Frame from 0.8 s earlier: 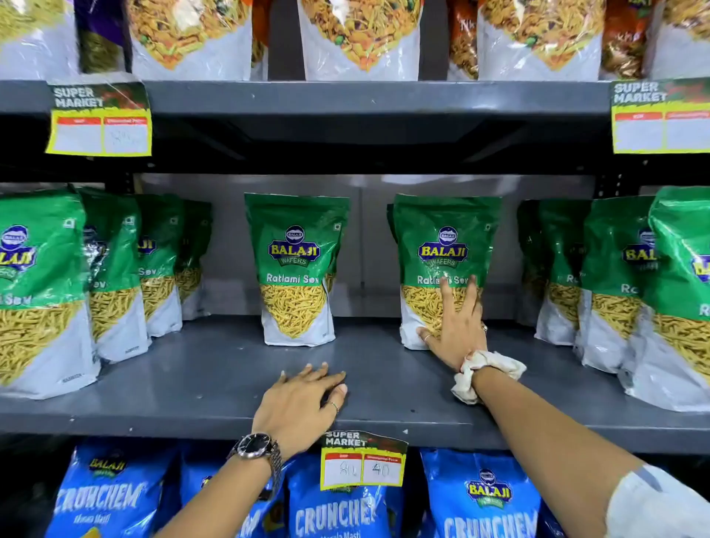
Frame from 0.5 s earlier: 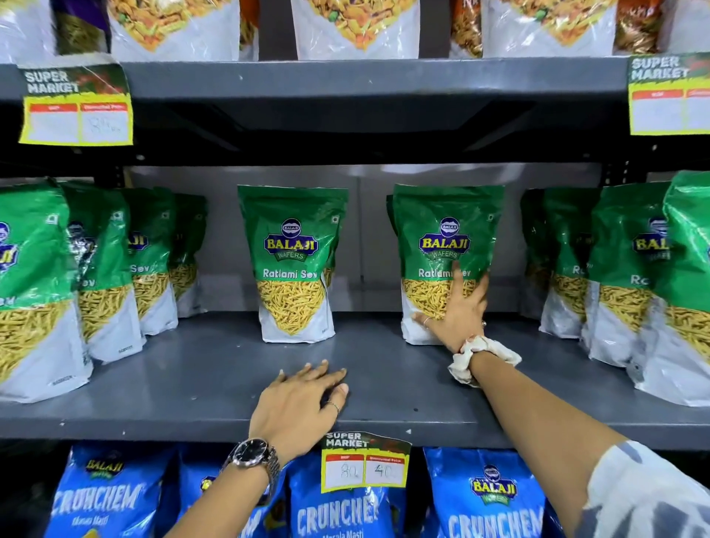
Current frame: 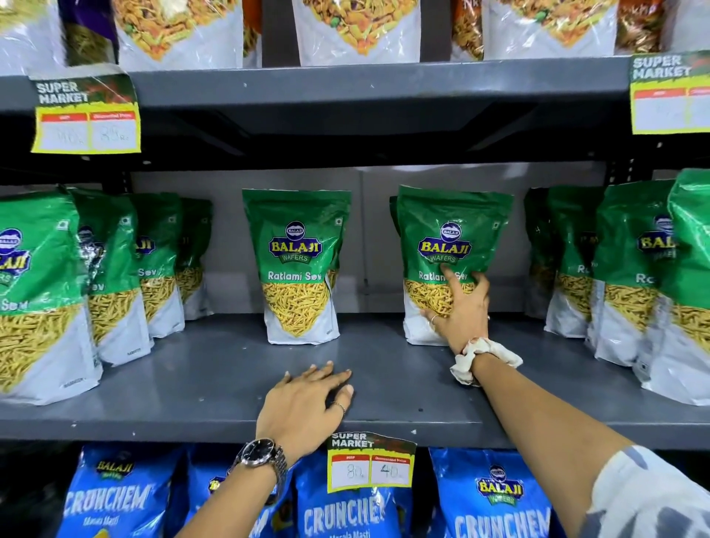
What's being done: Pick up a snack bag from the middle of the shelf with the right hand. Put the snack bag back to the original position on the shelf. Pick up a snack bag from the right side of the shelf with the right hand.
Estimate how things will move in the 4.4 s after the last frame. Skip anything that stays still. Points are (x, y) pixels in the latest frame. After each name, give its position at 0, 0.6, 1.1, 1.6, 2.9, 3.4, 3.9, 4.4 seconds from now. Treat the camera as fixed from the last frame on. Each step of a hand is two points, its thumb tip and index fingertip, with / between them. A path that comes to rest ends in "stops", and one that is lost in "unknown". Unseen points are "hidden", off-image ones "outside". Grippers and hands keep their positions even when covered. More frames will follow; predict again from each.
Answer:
green Balaji Ratlami Sev bag: (448, 264) (464, 275) (489, 283) (498, 284) stops
left hand: (350, 387)/(352, 365) (350, 387)/(352, 367) (349, 388)/(351, 368) (349, 388)/(351, 368) (170, 381)/(180, 359) (167, 384)/(188, 362) stops
right hand: (425, 310)/(443, 267) (441, 330)/(464, 278) (464, 349)/(491, 289) (473, 352)/(503, 291) (288, 315)/(302, 278) (262, 315)/(295, 264) (265, 313)/(303, 264) (249, 330)/(285, 268)

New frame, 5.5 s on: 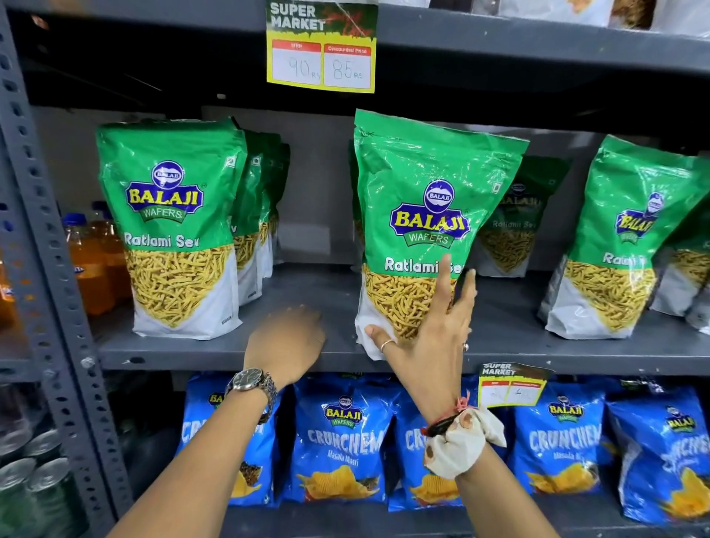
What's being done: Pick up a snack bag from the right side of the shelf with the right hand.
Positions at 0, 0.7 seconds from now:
right hand: (366, 319)/(449, 255) (360, 321)/(454, 278)

